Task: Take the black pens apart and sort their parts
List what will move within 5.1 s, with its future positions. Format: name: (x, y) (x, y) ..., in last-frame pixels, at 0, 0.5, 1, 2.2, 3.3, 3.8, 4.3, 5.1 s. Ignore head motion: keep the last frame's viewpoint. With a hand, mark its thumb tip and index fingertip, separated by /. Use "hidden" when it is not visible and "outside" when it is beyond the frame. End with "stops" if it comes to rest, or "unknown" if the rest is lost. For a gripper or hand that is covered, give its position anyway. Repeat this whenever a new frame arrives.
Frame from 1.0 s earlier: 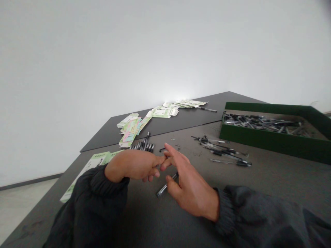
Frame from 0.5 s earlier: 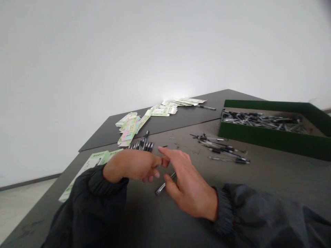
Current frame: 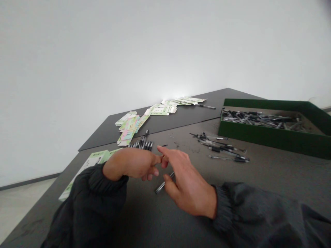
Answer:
right hand: (170, 178)/(159, 149) (171, 178)/(163, 144) (172, 177)/(164, 142) (164, 158)/(168, 166) (169, 161)/(169, 164) (164, 162)/(166, 169) stops

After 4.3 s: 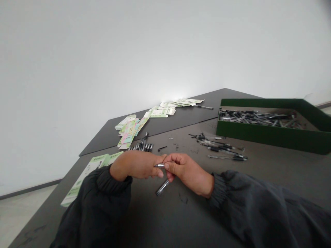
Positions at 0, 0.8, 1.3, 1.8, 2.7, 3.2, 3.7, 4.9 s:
small silver pen tip cone: (160, 165) (159, 165) (168, 164) (174, 158) (189, 135) (186, 139) (183, 143) (185, 134)
left hand: (163, 177)/(167, 175) (161, 175)/(164, 173) (163, 174)/(160, 175) unknown
right hand: (162, 164)/(166, 170) (163, 165)/(165, 171) (166, 168)/(167, 165) (173, 161)/(171, 160) (191, 132)/(191, 130) (185, 139)/(186, 138) (184, 142)/(185, 143) (184, 142)/(186, 141)

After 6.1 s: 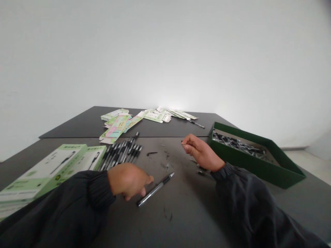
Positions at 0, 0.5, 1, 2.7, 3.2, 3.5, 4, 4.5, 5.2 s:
small silver pen tip cone: (183, 143) (186, 150) (172, 157) (172, 151) (171, 156) (173, 152) (175, 149) (173, 158) (170, 157)
right hand: (182, 149)/(181, 149) (188, 148)/(183, 148) (175, 151)/(176, 150) (175, 151)/(175, 152) (175, 151)/(174, 152) (176, 151)/(176, 154) (176, 152)/(176, 154) (175, 156)/(175, 158) (177, 150)/(177, 151)

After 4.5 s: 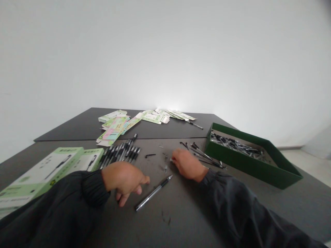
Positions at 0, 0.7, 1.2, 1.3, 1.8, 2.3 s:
small silver pen tip cone: (172, 161) (169, 160) (171, 158) (175, 146) (174, 149) (170, 158)
left hand: (136, 196)/(146, 188) (140, 194)/(145, 189) (139, 199)/(146, 196) (138, 199)/(146, 197) (136, 192)/(146, 172) (137, 191)/(147, 175)
right hand: (173, 159)/(174, 160) (175, 152)/(175, 153) (174, 156)/(174, 157) (174, 156)/(174, 157) (174, 155)/(174, 156) (173, 160)/(173, 159)

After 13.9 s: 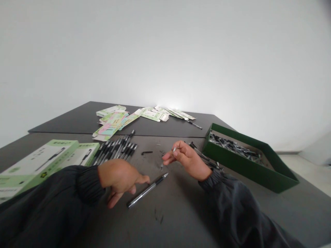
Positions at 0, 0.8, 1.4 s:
small silver pen tip cone: (174, 149) (149, 175) (143, 177)
right hand: (173, 151)/(175, 151) (146, 177)/(152, 176) (148, 184)/(148, 180)

